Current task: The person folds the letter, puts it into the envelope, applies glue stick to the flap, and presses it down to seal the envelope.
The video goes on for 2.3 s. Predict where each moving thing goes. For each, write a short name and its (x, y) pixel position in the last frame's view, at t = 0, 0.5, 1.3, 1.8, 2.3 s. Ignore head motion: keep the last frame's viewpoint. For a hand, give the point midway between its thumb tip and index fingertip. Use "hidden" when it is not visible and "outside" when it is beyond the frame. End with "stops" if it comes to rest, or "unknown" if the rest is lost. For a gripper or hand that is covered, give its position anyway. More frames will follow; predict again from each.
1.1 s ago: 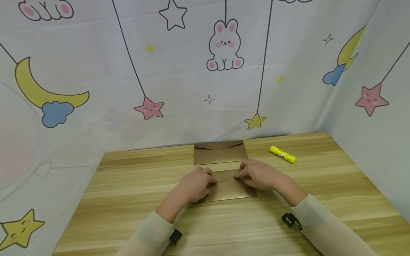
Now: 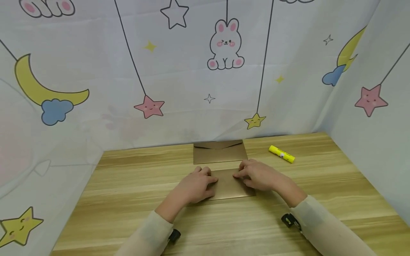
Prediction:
brown paper envelope: (223, 184) (222, 184) (220, 185) (221, 181) (222, 176)
left hand: (213, 185) (199, 187) (194, 193) (194, 192) (196, 187)
right hand: (234, 177) (235, 178) (241, 185) (243, 185) (243, 180)

